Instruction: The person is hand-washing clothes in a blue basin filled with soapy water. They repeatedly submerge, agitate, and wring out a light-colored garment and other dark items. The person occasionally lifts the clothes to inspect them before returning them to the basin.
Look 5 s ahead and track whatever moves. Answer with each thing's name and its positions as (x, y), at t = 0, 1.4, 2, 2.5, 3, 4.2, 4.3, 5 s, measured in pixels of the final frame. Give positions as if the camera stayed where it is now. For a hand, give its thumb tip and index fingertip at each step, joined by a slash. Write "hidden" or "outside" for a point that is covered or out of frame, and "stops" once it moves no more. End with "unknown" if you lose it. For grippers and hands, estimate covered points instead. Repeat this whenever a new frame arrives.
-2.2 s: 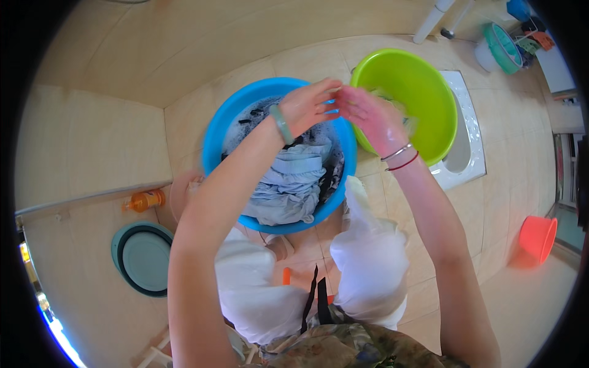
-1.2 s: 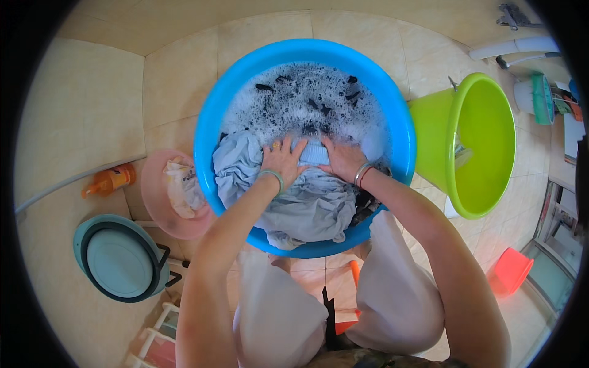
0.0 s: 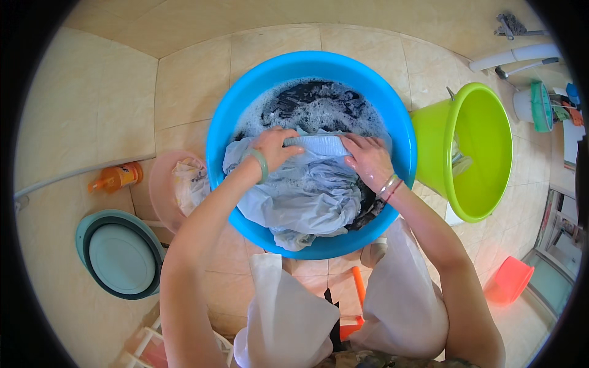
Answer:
light blue drawstring pants: (302, 184) (309, 155) (307, 182) (316, 160) (325, 167) (320, 160) (321, 161) (343, 183)
left hand: (301, 151)/(298, 138) (286, 130)/(283, 115) (297, 134)/(284, 118) (292, 135)/(293, 119) (288, 127)/(301, 129) (288, 125)/(296, 118) (289, 124)/(295, 116) (276, 93)/(300, 108)
right hand: (344, 161)/(341, 139) (398, 122)/(390, 103) (315, 128)/(315, 113) (284, 191)/(269, 173) (273, 162)/(284, 165) (270, 188)/(270, 174) (265, 190)/(266, 175) (332, 88)/(340, 107)

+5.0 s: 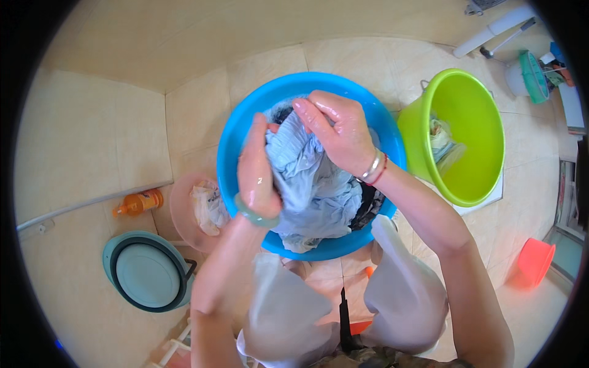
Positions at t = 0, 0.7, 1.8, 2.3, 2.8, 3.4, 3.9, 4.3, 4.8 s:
light blue drawstring pants: (311, 179) (272, 209) (299, 183) (308, 168) (311, 185) (308, 175) (306, 175) (309, 174) (302, 175)
left hand: (259, 118)/(279, 126) (163, 111)/(217, 105) (243, 204)/(255, 189) (264, 137)/(287, 126) (284, 152)/(297, 148) (277, 164)/(286, 159) (279, 171)/(287, 163) (288, 174)/(297, 171) (311, 177)/(313, 167)
right hand: (297, 108)/(308, 121) (271, 213)/(257, 192) (329, 161)/(333, 147) (289, 215)/(270, 189) (289, 153)/(297, 154) (273, 190)/(282, 187) (272, 201)/(281, 196) (282, 183)/(290, 181) (350, 164)/(357, 163)

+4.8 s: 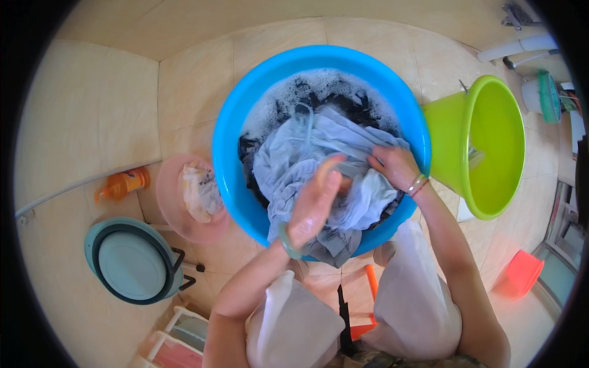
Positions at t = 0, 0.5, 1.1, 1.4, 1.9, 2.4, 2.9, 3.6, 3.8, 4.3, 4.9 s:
light blue drawstring pants: (318, 166) (324, 183) (328, 174) (320, 162) (335, 181) (339, 183) (340, 187) (350, 170) stops
left hand: (333, 171)/(333, 158) (298, 156)/(292, 156) (273, 149)/(280, 149) (258, 121)/(287, 110) (296, 141)/(315, 138) (302, 156)/(316, 157) (301, 157)/(315, 153) (293, 159)/(311, 156) (288, 155)/(306, 156) (292, 151)/(307, 151) (293, 161)/(312, 156)
right hand: (370, 157)/(378, 158) (343, 144)/(342, 137) (364, 153)/(366, 132) (337, 154)/(334, 117) (298, 136)/(308, 140) (304, 144)/(313, 145) (301, 142)/(313, 145) (293, 180)/(306, 182) (284, 188)/(295, 188) (278, 204)/(289, 200) (288, 169)/(298, 174)

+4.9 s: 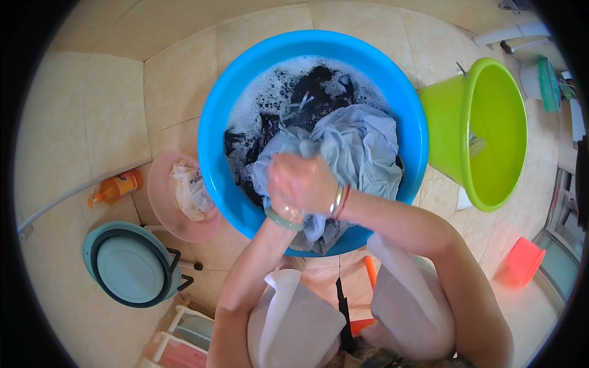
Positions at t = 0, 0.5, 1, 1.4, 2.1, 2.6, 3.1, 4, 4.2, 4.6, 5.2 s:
light blue drawstring pants: (342, 161) (337, 163) (322, 164) (319, 182) (326, 157) (337, 159) (342, 158) (334, 176) (342, 157) (330, 172) (328, 160)
left hand: (280, 153)/(300, 147) (277, 152)/(298, 148) (344, 203)/(336, 186) (265, 163)/(264, 161) (246, 144)/(236, 103) (281, 118)/(299, 122) (277, 138)/(283, 143) (294, 147)/(303, 148) (278, 142)/(283, 154) (276, 137)/(291, 145) (371, 196)/(371, 171)
right hand: (273, 163)/(284, 168) (275, 195)/(282, 190) (362, 123)/(366, 119) (303, 180)/(301, 124) (387, 121)/(378, 86) (275, 228)/(267, 218) (275, 181)/(286, 179) (301, 125)/(309, 131) (276, 189)/(288, 185) (323, 106)/(329, 113) (351, 146)/(353, 120)

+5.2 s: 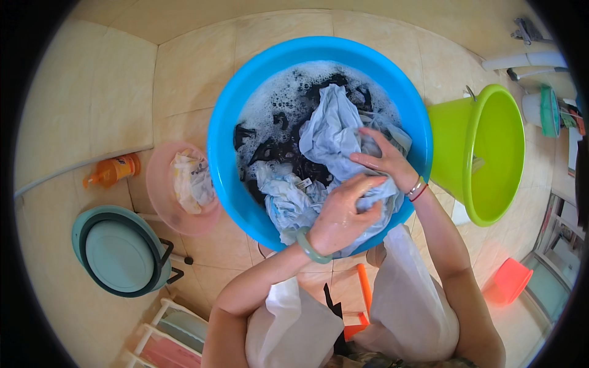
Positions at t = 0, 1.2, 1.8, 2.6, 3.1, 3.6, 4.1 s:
light blue drawstring pants: (336, 166) (321, 170) (321, 164) (329, 167) (330, 168) (322, 175) (331, 180)
left hand: (376, 203)/(378, 179) (279, 168)/(277, 162) (226, 130)/(267, 115) (305, 157)/(312, 152) (311, 162)/(313, 150) (290, 135)/(302, 132) (313, 150)/(323, 153)
right hand: (358, 154)/(362, 130) (405, 176)/(403, 165) (353, 138)/(361, 121) (294, 187)/(300, 184) (295, 186)/(301, 185) (322, 151)/(324, 137) (315, 132)/(322, 137)

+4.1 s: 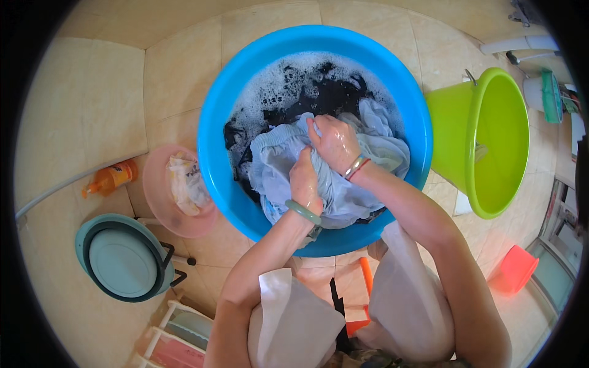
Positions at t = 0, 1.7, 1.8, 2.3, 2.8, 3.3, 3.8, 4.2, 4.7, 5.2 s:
light blue drawstring pants: (327, 175) (326, 160) (325, 161) (325, 178) (325, 179) (339, 184) (318, 185) (320, 154) (319, 180) (318, 176)
left hand: (305, 145)/(317, 147) (298, 155)/(312, 153) (294, 157)/(308, 155) (289, 164)/(294, 151) (307, 159)/(302, 153) (251, 194)/(244, 168) (247, 210)/(253, 198) (265, 124)/(309, 126) (297, 145)/(311, 142) (298, 149)/(314, 151)
right hand: (306, 126)/(314, 131) (293, 163)/(302, 163) (287, 179)/(295, 178) (388, 170)/(371, 171) (353, 162)/(364, 164) (431, 146)/(429, 124) (366, 171)/(362, 131) (285, 212)/(272, 175) (296, 137)/(301, 139) (305, 131)/(314, 137)

